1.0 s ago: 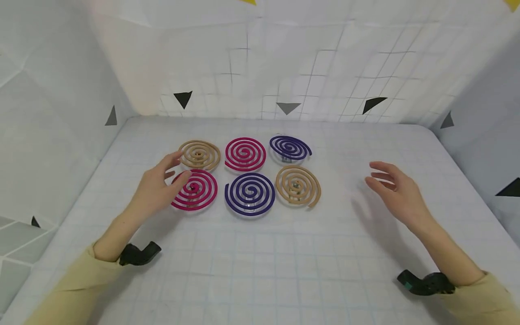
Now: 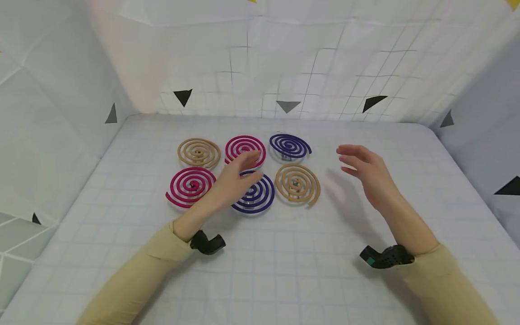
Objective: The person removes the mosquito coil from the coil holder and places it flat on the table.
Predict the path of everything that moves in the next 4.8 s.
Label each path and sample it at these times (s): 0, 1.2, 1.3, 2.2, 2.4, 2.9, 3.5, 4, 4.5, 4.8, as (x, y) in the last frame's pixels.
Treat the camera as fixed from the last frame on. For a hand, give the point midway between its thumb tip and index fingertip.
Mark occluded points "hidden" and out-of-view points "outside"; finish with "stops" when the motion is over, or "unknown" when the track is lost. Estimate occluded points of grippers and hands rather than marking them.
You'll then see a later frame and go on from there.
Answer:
tan mosquito coil: (297, 184) (297, 184) (297, 184) (297, 184) (297, 184) (298, 183) (300, 179) (300, 177) (302, 172) (312, 152)
left hand: (267, 163) (283, 172) (283, 173) (285, 176) (285, 176) (284, 177) (283, 174) (281, 172) (282, 170) (292, 153)
right hand: (346, 150) (329, 163) (328, 164) (327, 169) (326, 169) (328, 169) (328, 168) (329, 168) (331, 164) (341, 145)

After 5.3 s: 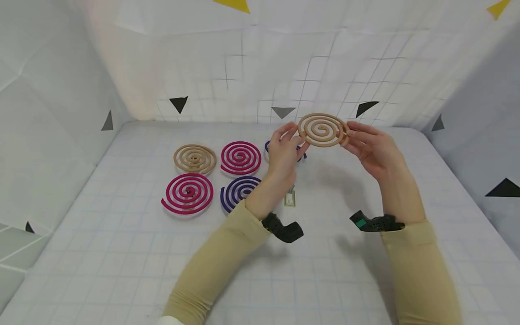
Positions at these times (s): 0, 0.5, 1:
tan mosquito coil: (323, 130) (340, 112) (344, 112)
left hand: (304, 130) (318, 114) (319, 113)
right hand: (353, 126) (374, 113) (379, 113)

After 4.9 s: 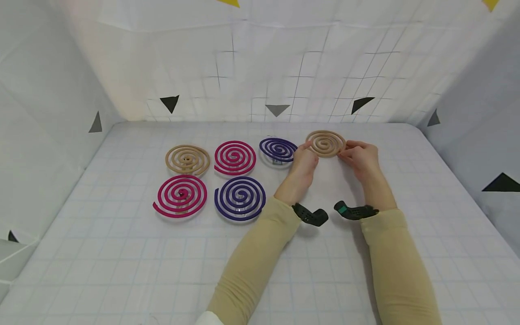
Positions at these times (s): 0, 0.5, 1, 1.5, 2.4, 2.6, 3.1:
left hand: (320, 151) (320, 151) (320, 151) (321, 150) (328, 143) (324, 143) (299, 141)
right hand: (350, 146) (350, 146) (349, 145) (348, 145) (352, 133) (351, 125) (349, 113)

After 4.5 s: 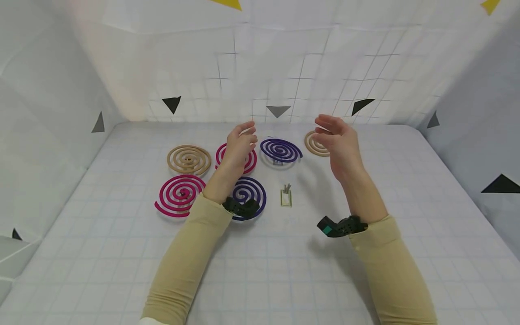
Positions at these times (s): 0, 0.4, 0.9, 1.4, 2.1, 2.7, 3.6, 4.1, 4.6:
left hand: (262, 130) (263, 135) (266, 138) stops
right hand: (321, 125) (316, 131) (310, 138) (307, 146) (307, 149) (306, 149) (307, 147) stops

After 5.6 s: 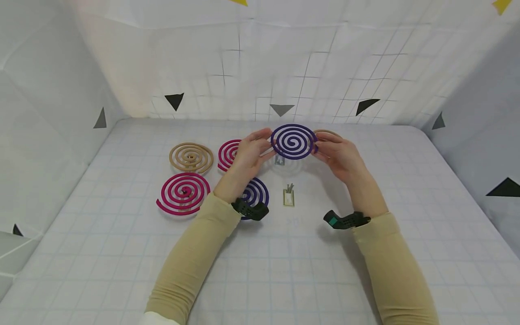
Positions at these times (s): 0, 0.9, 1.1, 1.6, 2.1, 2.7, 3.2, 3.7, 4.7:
purple mosquito coil: (293, 142) (311, 140) (316, 140) (325, 144) (332, 151) (337, 159) (340, 166) (338, 171) (337, 175)
left hand: (276, 136) (290, 139) (294, 140) (303, 144) (310, 153) (317, 161) (322, 169) (323, 174) (327, 177)
right hand: (320, 138) (338, 134) (344, 133) (354, 134) (361, 139) (364, 147) (367, 149) (364, 157) (365, 157)

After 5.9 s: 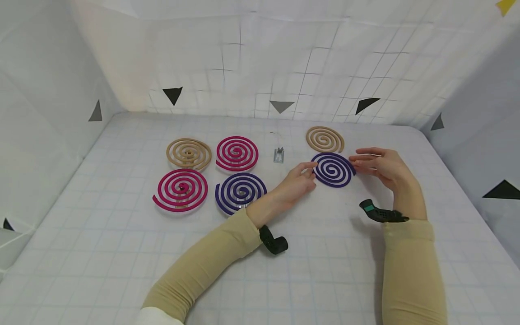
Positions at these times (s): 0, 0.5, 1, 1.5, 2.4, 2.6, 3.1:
left hand: (321, 176) (321, 176) (321, 176) (320, 169) (258, 165) (238, 162) (220, 154)
right hand: (362, 154) (362, 154) (363, 154) (365, 146) (318, 147) (308, 153) (298, 161)

